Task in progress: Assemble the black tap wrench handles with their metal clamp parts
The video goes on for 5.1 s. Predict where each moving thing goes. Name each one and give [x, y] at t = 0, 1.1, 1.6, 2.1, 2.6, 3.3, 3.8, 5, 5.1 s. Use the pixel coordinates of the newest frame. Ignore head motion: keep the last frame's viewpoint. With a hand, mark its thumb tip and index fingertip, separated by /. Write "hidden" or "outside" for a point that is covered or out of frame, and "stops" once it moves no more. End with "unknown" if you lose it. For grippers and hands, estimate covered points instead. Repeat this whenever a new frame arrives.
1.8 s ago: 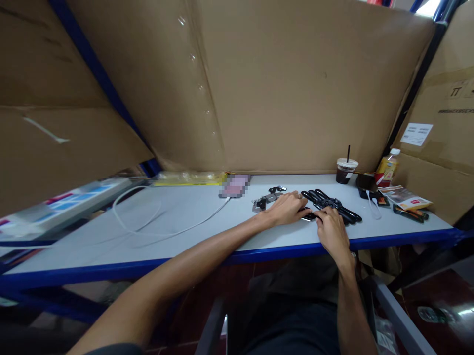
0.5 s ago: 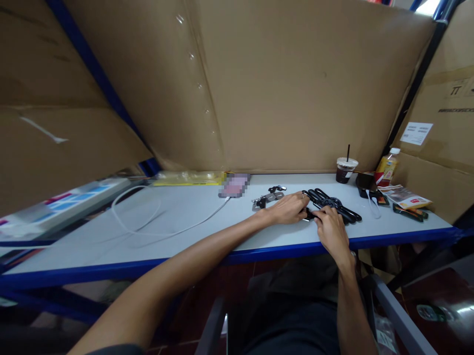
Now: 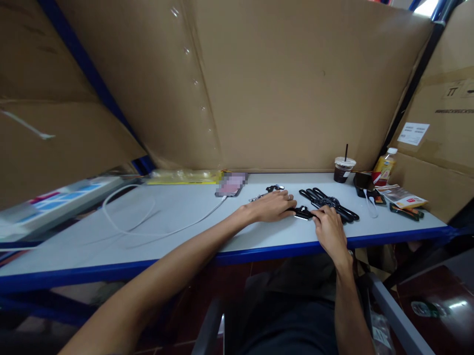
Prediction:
black two-handled tool body: [304, 212] [304, 213] [303, 212] [305, 216] [321, 198] [336, 192] [321, 193] stops
black two-handled tool body: [320, 204] [320, 204] [320, 204] [320, 204] [320, 204] [320, 204] [320, 204] [305, 204] [304, 204]
left hand: [296, 211]/[292, 211] [297, 214]/[294, 214] [293, 210]/[293, 213] [286, 206]/[294, 208] [281, 191]/[295, 188] [281, 187]/[292, 185] [278, 185]/[288, 183] [277, 189]/[280, 185] [278, 189]/[281, 185]
right hand: [317, 217]/[310, 212] [317, 217]/[309, 213] [318, 217]/[312, 214] [315, 227]/[320, 226] [329, 211]/[333, 214] [343, 196]/[349, 199] [336, 203]/[341, 194] [319, 220]/[314, 215] [317, 221]/[313, 214]

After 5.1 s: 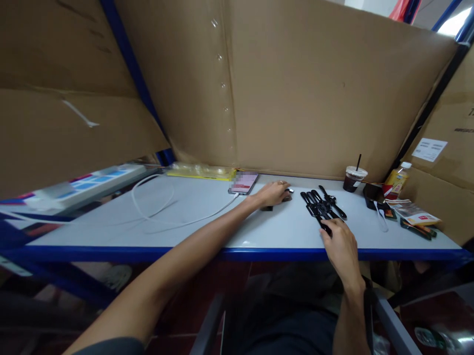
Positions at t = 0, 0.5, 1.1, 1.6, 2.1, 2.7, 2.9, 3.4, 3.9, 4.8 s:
black two-handled tool body: [313, 210] [311, 210] [310, 209] [310, 209] [311, 212] [312, 220] [311, 221] [309, 226] stops
flat slotted metal plate: hidden hidden hidden [276, 197] [281, 193] [308, 212] [309, 214] [310, 218] [309, 222] [309, 222]
left hand: [287, 193]/[290, 189] [285, 197]/[293, 195] [278, 188]/[278, 186] [277, 198]/[272, 194] [281, 195]/[283, 191] [312, 210]/[310, 210] [312, 211]/[310, 212] [309, 216]/[306, 218] stops

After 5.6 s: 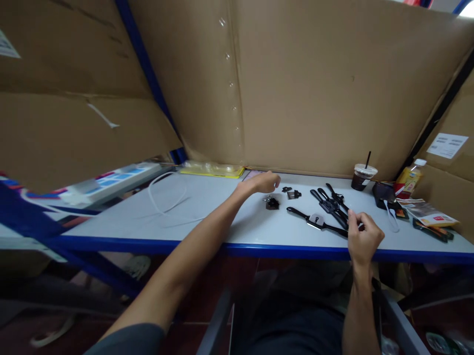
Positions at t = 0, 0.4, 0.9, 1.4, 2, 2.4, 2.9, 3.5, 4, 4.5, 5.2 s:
small black clamp cap: [273, 202] [273, 203] [278, 190] [312, 196] [315, 215] [316, 217] stops
right hand: [352, 211]/[352, 228] [356, 212]/[361, 235] [354, 212]/[359, 234] [346, 211]/[351, 231] [350, 211]/[348, 221] [350, 212]/[349, 222] [351, 211]/[349, 222] [350, 211]/[348, 222] [350, 211]/[349, 222] [351, 211]/[354, 229] [350, 211]/[353, 229]

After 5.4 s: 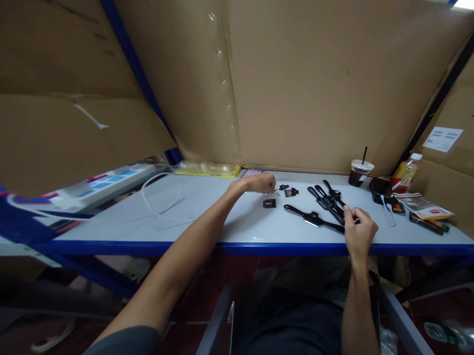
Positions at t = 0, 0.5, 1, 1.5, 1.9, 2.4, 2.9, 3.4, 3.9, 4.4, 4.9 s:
small silver screw: [275, 191] [301, 197] [312, 209] [316, 211] [313, 209] [313, 212] [314, 212] [313, 212] hidden hidden hidden
left hand: [269, 192]/[268, 195] [299, 200]/[293, 202] [311, 216]/[304, 216] [315, 214]/[316, 216] [312, 210]/[314, 212] [311, 212]/[315, 215] [313, 211]/[316, 215] [314, 212]/[316, 217] [311, 211]/[312, 214] [315, 210]/[313, 217] [309, 208]/[309, 213]
right hand: [347, 206]/[350, 224] [338, 208]/[335, 218] [318, 212]/[314, 219] [320, 213]/[316, 219] [329, 215]/[325, 217] [326, 224]/[322, 221] [325, 224]/[321, 221] [324, 223]/[319, 221] [324, 223]/[319, 221] [324, 223]/[319, 222] [320, 222]/[316, 220]

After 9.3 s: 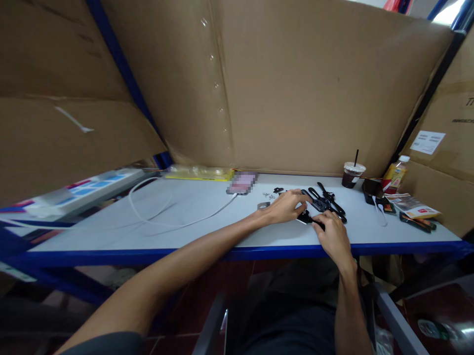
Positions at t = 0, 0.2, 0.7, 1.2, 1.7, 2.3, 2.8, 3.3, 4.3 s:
left hand: [304, 205]/[312, 204] [307, 209]/[316, 208] [308, 210]/[316, 210] [309, 209]/[316, 208] [300, 219]/[297, 215] [301, 218]/[304, 213] [301, 218]/[303, 215] [300, 217]/[296, 217] [310, 212]/[306, 208]

